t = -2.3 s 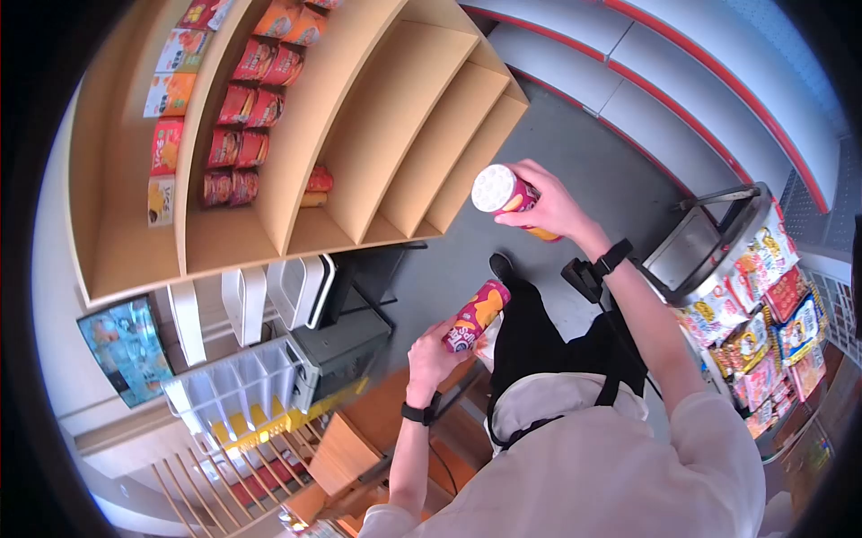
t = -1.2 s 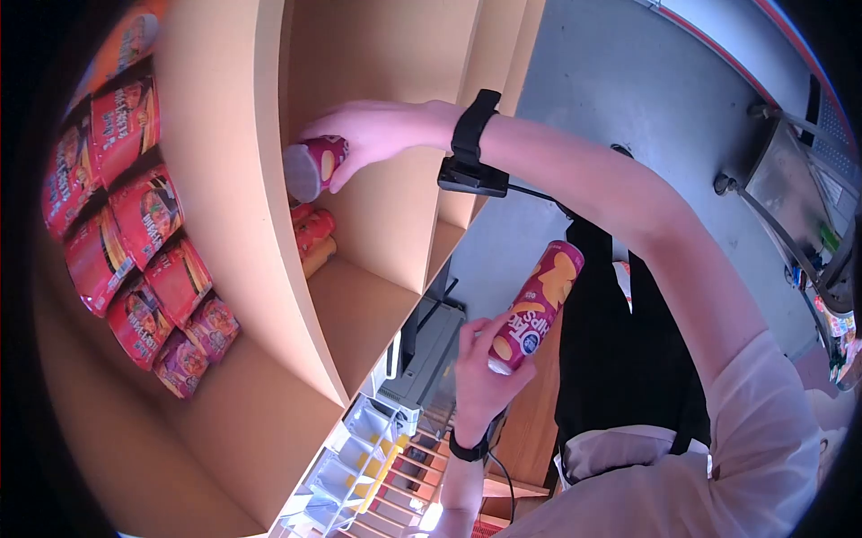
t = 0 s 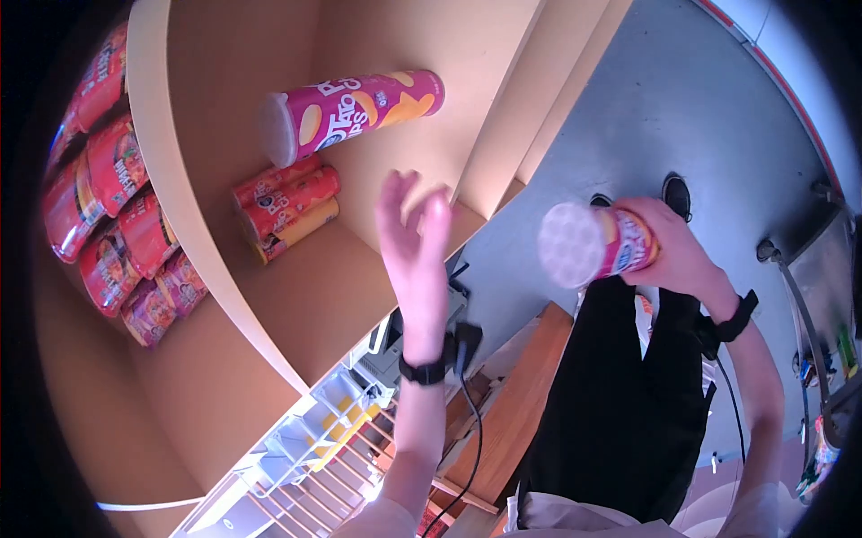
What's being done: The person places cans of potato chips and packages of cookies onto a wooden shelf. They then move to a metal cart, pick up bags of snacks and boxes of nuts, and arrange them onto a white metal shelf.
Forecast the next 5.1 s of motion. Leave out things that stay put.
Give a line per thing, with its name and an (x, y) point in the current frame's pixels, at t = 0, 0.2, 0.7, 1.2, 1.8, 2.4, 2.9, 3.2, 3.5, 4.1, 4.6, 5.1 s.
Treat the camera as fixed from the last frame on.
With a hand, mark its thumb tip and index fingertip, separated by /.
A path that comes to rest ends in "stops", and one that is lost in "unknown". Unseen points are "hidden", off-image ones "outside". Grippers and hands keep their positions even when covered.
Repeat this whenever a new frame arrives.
purple potato chip can: (354, 112) (354, 112) (332, 123) (281, 148) (274, 155) (270, 155) (274, 144) stops
purple potato chip can: (613, 243) (644, 230) (702, 203) (715, 202) (713, 206) (701, 213) (678, 166) (647, 141) (542, 179) (336, 168) (300, 174) (290, 178)
left hand: (444, 203)/(397, 173) (414, 106)/(362, 116) (377, 90)/(331, 119) (309, 122)/(284, 163) (307, 161)/(307, 131) (305, 150)/(304, 133) (377, 110)/(367, 100) (648, 237)/(624, 166) (628, 219)/(577, 167) (359, 175)/(344, 173) (316, 157)/(296, 178) (302, 159)/(290, 179)
right hand: (626, 272)/(621, 206) (647, 267)/(647, 200) (699, 241)/(701, 174) (701, 241)/(714, 186) (693, 242)/(709, 195) (678, 249)/(695, 203) (668, 227)/(685, 172) (645, 216)/(668, 126) (607, 206)/(591, 134) (589, 222)/(583, 157) (648, 234)/(644, 184) (663, 231)/(663, 182)

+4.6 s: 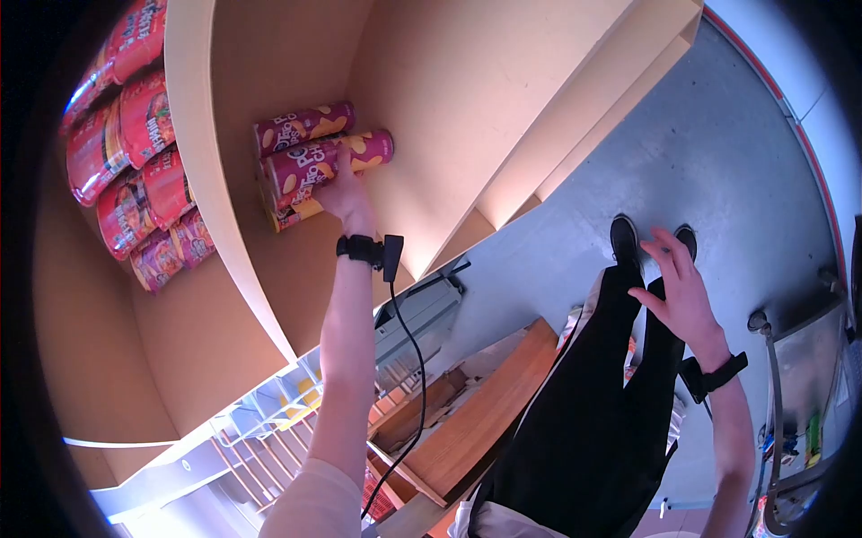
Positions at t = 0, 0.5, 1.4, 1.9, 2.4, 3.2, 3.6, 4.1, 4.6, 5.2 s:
left hand: (345, 145)/(322, 158) (331, 140)/(316, 156) (413, 209)/(413, 220) (520, 385)/(515, 380) (558, 441)/(558, 438) (646, 504)/(645, 500) (679, 473)/(677, 467) (690, 460)/(690, 455) stops
right hand: (639, 290)/(647, 244) (654, 289)/(666, 246) (706, 308)/(718, 280) (717, 443)/(735, 430) (717, 471)/(731, 456) (741, 473)/(750, 464) (748, 450)/(754, 445) (801, 428)/(808, 434) unknown

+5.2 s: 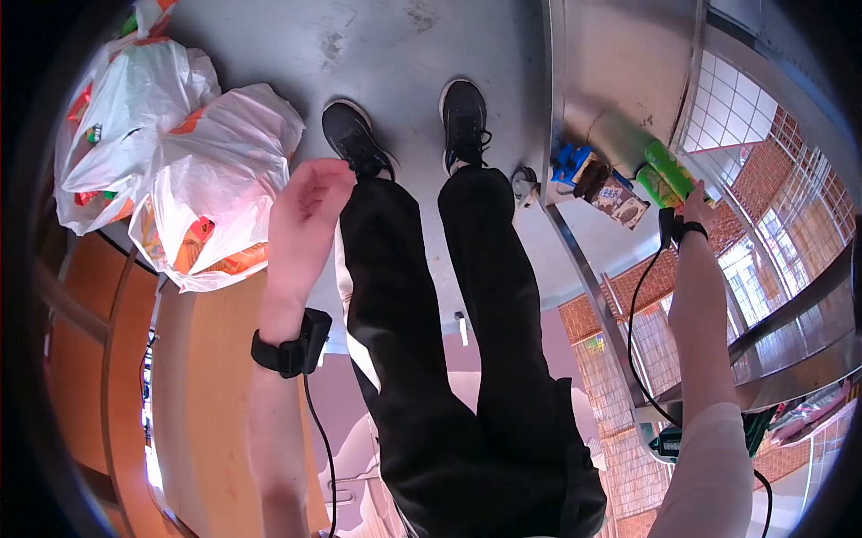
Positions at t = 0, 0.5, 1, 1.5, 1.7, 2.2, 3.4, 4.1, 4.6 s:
green chip can with yellow lid: (676, 175) (677, 172) (690, 154) (559, 54) (364, 93) (322, 152) (183, 441) hidden hidden
green chip can with yellow lid: (659, 188) (659, 188) (659, 188) (659, 188) (659, 188) (659, 188) (593, 111) hidden hidden
left hand: (346, 179)/(346, 172) (357, 174)/(356, 169) (320, 183)/(321, 178) (380, 147)/(386, 144) (349, 72)/(398, 88) (290, 142)/(329, 146) outside/(180, 505) unknown
right hand: (697, 177)/(714, 212) (696, 168)/(707, 207) (708, 155)/(726, 191) (613, 74)/(646, 85) (388, 112)/(455, 82) (690, 181)/(703, 228) (617, 133)/(674, 122) unknown

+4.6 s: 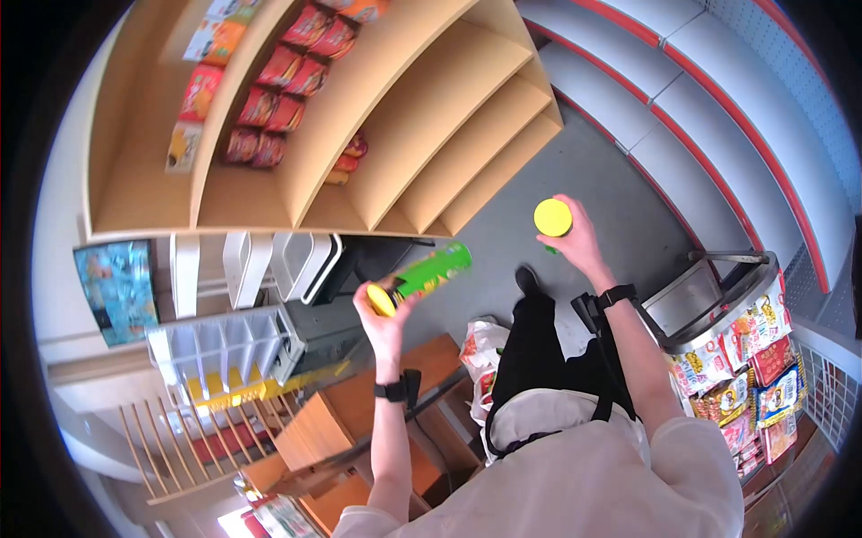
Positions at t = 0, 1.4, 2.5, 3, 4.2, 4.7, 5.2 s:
green chip can with yellow lid: (422, 277) (370, 113) (347, 117) (347, 117) (362, 109) stops
green chip can with yellow lid: (554, 226) (521, 162) (507, 168) (509, 163) (478, 128) (462, 131) (392, 115)
left hand: (411, 297)/(369, 283) (367, 98)/(345, 99) (341, 103)/(326, 104) (343, 104)/(324, 107) (492, 145)/(484, 136) (477, 148)/(468, 139) (389, 126)/(377, 127)
right hand: (543, 236)/(558, 198) (517, 177)/(530, 156) (506, 183)/(514, 158) (508, 178)/(515, 153) (506, 143)/(519, 115) (486, 161)/(491, 136) (487, 163)/(494, 148)

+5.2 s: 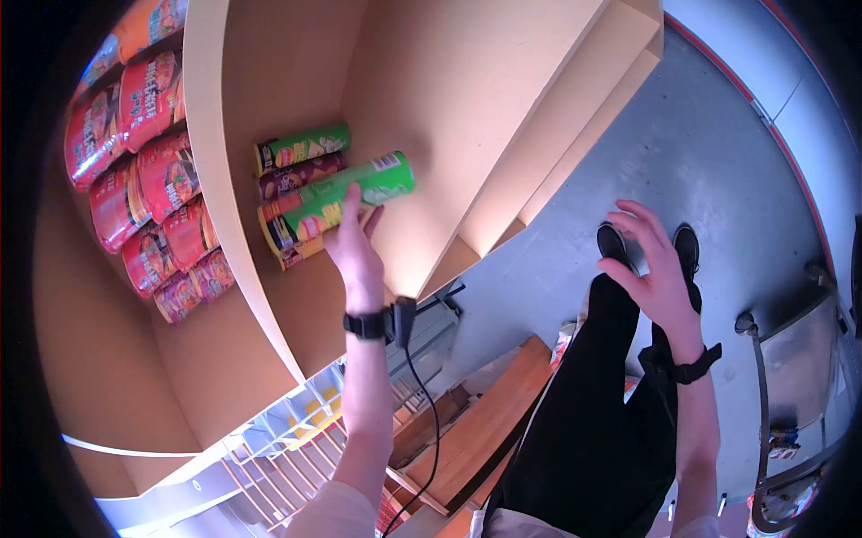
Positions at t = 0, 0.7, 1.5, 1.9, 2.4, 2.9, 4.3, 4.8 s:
green chip can with yellow lid: (337, 202) (322, 177) (313, 174) (326, 183) (326, 183) (326, 183) hidden hidden
left hand: (355, 192)/(340, 186) (335, 157)/(332, 164) (333, 159)/(330, 167) (356, 168)/(357, 170) (506, 381)/(511, 383) (540, 440)/(544, 440) (632, 520)/(634, 518) (640, 493)/(641, 491)
right hand: (603, 266)/(615, 217) (670, 266)/(676, 236) (684, 263)/(690, 237) (695, 276)/(703, 249) (740, 345)/(755, 326) (728, 441)/(742, 428) (713, 511)/(722, 501) (717, 480)/(724, 472)

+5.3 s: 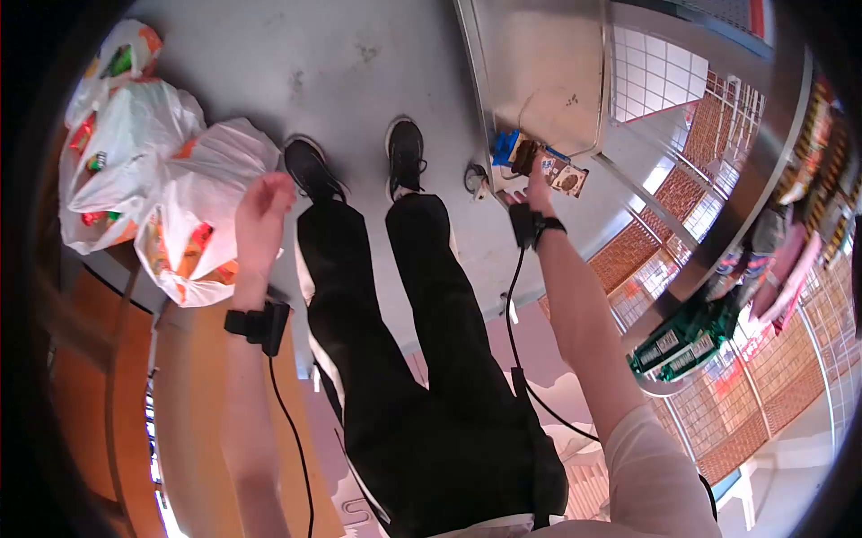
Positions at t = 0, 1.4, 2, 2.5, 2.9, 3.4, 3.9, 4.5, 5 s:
brown cookie packages: (552, 169) (551, 185) (426, 162) (361, 175) (369, 181) (317, 223) hidden hidden hidden
blue cookie packages: (509, 148) (509, 148) (509, 148) (509, 148) (529, 141) (506, 165) hidden hidden hidden
left hand: (286, 182)/(288, 181) (381, 156)/(377, 154) (450, 162)/(424, 136) (385, 172)/(361, 153) (387, 177)/(365, 158) (355, 219)/(305, 172) unknown
right hand: (540, 151)/(525, 177) (552, 168)/(543, 168) (409, 186)/(433, 149) (567, 143)/(533, 145) (544, 132)/(529, 130) (472, 147)/(464, 139) unknown

